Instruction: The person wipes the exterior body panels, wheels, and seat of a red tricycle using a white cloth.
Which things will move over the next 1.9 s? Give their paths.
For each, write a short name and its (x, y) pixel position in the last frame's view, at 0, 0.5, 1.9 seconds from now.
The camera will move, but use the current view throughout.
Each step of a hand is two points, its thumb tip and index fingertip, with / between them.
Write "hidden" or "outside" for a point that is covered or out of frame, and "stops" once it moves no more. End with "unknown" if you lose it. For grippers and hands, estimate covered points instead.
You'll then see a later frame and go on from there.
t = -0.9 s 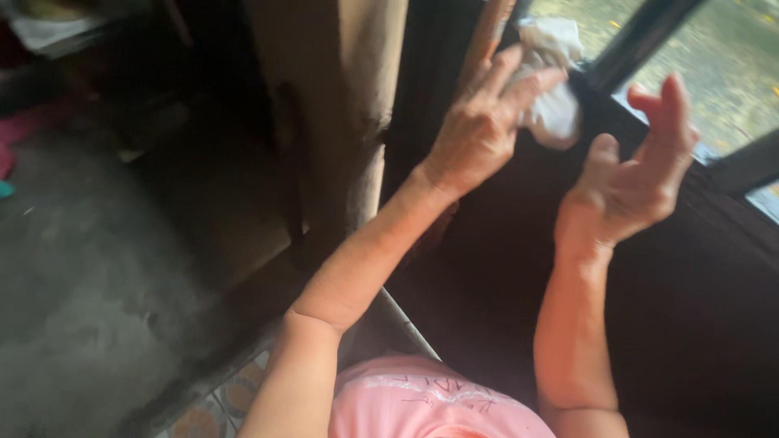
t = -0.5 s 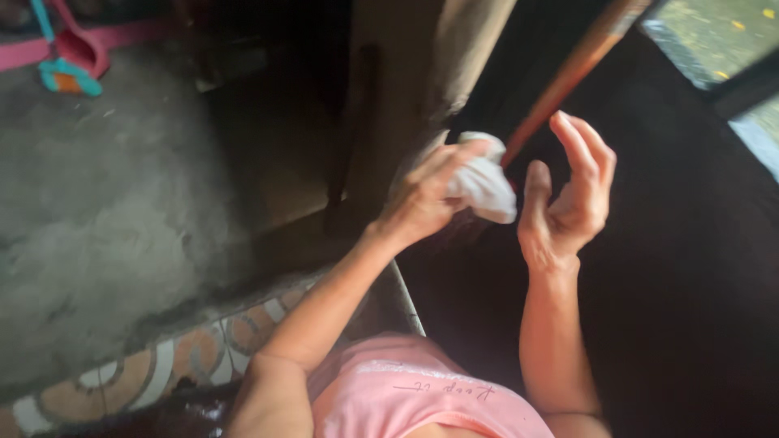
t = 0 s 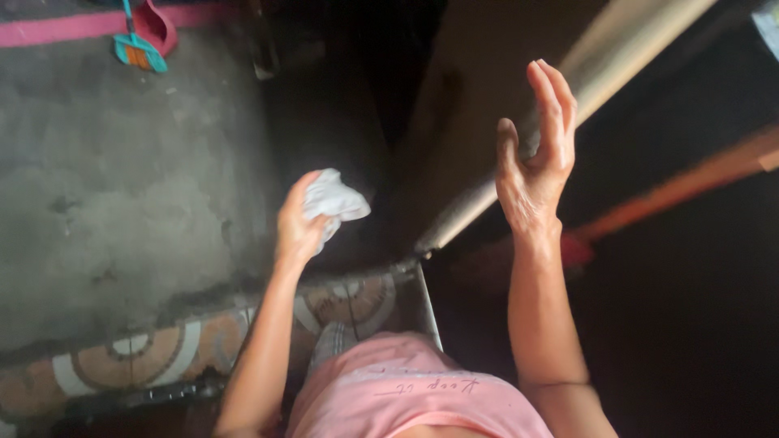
white cloth: (332, 204) (235, 136) outside
left hand: (324, 215)/(320, 172) (237, 141)/(218, 109) outside
right hand: (510, 122)/(534, 74) (493, 34)/outside outside

